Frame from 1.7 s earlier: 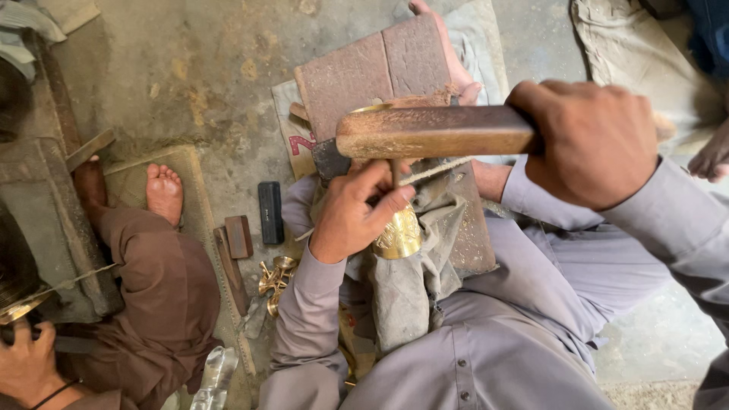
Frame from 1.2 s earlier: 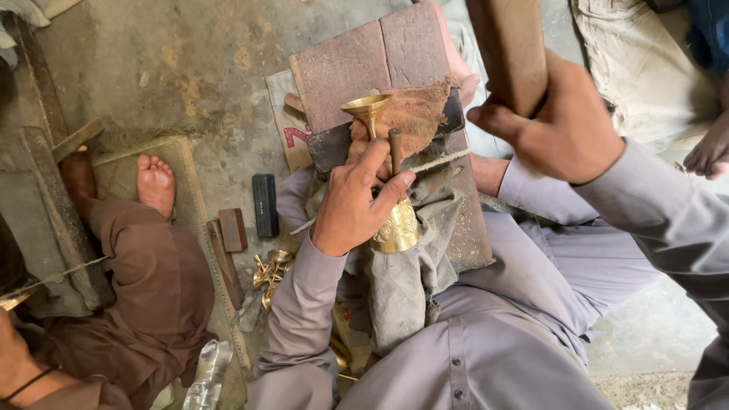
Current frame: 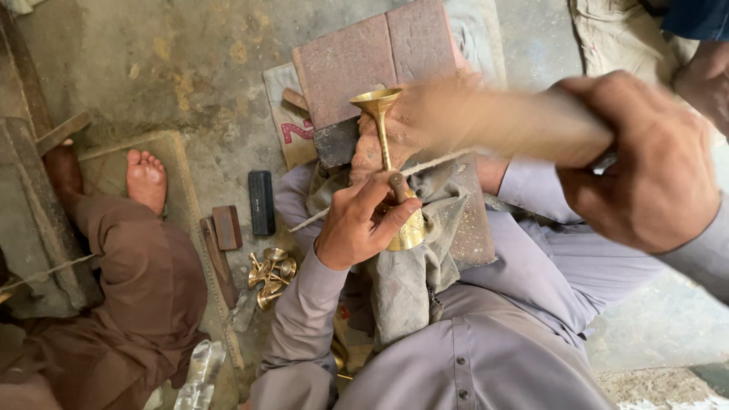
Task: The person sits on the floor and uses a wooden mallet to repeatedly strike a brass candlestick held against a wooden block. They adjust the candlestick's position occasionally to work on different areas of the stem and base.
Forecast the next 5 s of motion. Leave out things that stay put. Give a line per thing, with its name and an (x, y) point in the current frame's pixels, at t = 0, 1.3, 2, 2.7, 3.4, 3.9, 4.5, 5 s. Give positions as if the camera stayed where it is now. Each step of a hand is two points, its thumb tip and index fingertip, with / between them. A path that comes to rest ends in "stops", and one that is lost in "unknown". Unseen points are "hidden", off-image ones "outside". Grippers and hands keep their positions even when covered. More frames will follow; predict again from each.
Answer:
wooden mallet: (541, 125) (535, 85) (521, 158) (618, 57) (513, 97) (531, 76) (556, 83) outside
small metal chisel: (399, 190) (403, 191) (402, 186) (401, 181) (401, 181) (399, 182) (387, 172) (386, 170)
left hand: (414, 205)/(404, 180) (417, 204)/(407, 187) (416, 204)/(404, 187) (411, 202)/(402, 187) (414, 204)/(405, 190) (410, 203)/(404, 184) (398, 184)/(393, 171) (402, 184)/(389, 179)
right hand: (565, 145)/(550, 92) (557, 127)/(559, 64) (587, 162)/(550, 115) (525, 136)/(548, 96) (556, 104)/(540, 73) (543, 116)/(540, 75) (582, 145)/(604, 59) (550, 55)/outside

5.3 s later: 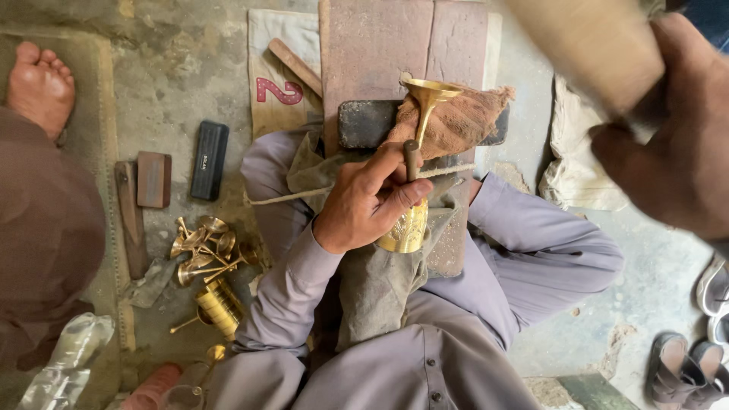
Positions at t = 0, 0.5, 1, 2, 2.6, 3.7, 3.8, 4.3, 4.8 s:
wooden mallet: (598, 57) (550, 99) (586, 61) (547, 109) (529, 131) (546, 111) (541, 157) (595, 133) (582, 94)
small metal chisel: (411, 165) (416, 165) (419, 164) (416, 172) (417, 175) (414, 162) (410, 171) (410, 157) (439, 154)
left hand: (428, 184)/(414, 169) (429, 186)/(419, 164) (432, 189)/(414, 176) (430, 195)/(427, 170) (428, 192)/(427, 167) (421, 186)/(423, 163) (418, 179)/(413, 167) (424, 189)/(415, 149) (443, 186)/(432, 151)
right hand: (594, 124)/(609, 32) (594, 116)/(578, 64) (609, 137)/(609, 60) (600, 139)/(596, 70) (607, 147)/(571, 96) (603, 144)/(597, 95) (613, 172)/(599, 121) (627, 176)/(634, 123) (595, 148)/(598, 104)

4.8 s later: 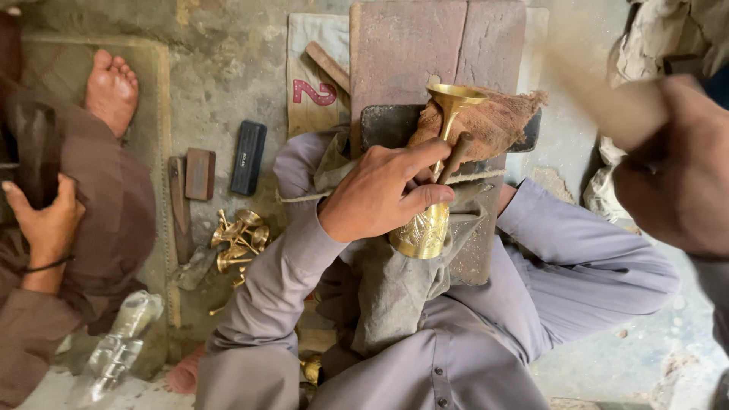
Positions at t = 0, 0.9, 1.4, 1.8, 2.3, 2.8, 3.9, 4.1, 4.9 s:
wooden mallet: (615, 102) (619, 88) (561, 154) (687, 128) (620, 151) (593, 174) (663, 171) (583, 195) (656, 271)
small metal chisel: (452, 163) (455, 168) (456, 175) (470, 174) (469, 176) (470, 180) (471, 196) (472, 198) (363, 221)
engraved brass goblet-shaped candlestick: (434, 180) (455, 183) (452, 182) (451, 186) (445, 186) (444, 188) (446, 185) (449, 186) (429, 179)
left hand: (454, 195)/(445, 159) (459, 201)/(439, 177) (457, 202)/(448, 174) (466, 206)/(463, 166) (466, 211)/(465, 167) (465, 213)/(464, 168) (466, 222)/(468, 183) (466, 222)/(470, 182) (374, 230)/(373, 217)
right hand: (629, 161)/(633, 114) (619, 153)/(640, 99) (633, 188)/(621, 144) (627, 192)/(628, 173) (645, 192)/(648, 162) (638, 198)/(645, 167) (632, 207)/(662, 177) (641, 227)/(638, 189) (614, 277)/(646, 273)

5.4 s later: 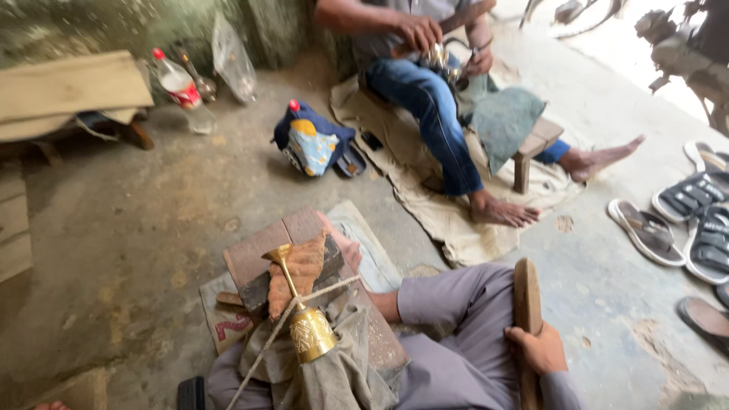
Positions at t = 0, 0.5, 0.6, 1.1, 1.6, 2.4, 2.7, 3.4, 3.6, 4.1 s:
wooden mallet: (529, 325) (605, 322) (618, 337) (509, 300) (521, 286) (351, 216) (299, 218) (302, 235) (304, 233) (293, 243)
small metal chisel: (321, 360) (345, 379) (344, 383) (342, 378) (306, 346) (284, 287) (283, 288) hidden hidden hidden
engraved brass goblet-shaped candlestick: (300, 307) (300, 307) (300, 307) (300, 307) (300, 307) (300, 277) (300, 279) (303, 272) (303, 273) (310, 272)
left hand: (360, 382)/(326, 383) (365, 387)/(342, 374) (365, 385)/(340, 376) (359, 383)/(337, 380) (309, 352)/(304, 342) (304, 282)/(294, 294) (300, 285)/(293, 293) (310, 296)/(299, 294) (314, 295)/(295, 297) (315, 309)/(307, 300)
right hand: (510, 327)/(518, 329) (569, 323)/(579, 314) (574, 342)/(583, 327) (480, 323)/(482, 307) (493, 292)/(511, 292) (368, 224)/(350, 196) (306, 214)/(286, 196) (296, 221)/(288, 214) (301, 230)/(287, 215) (301, 226)/(287, 209)

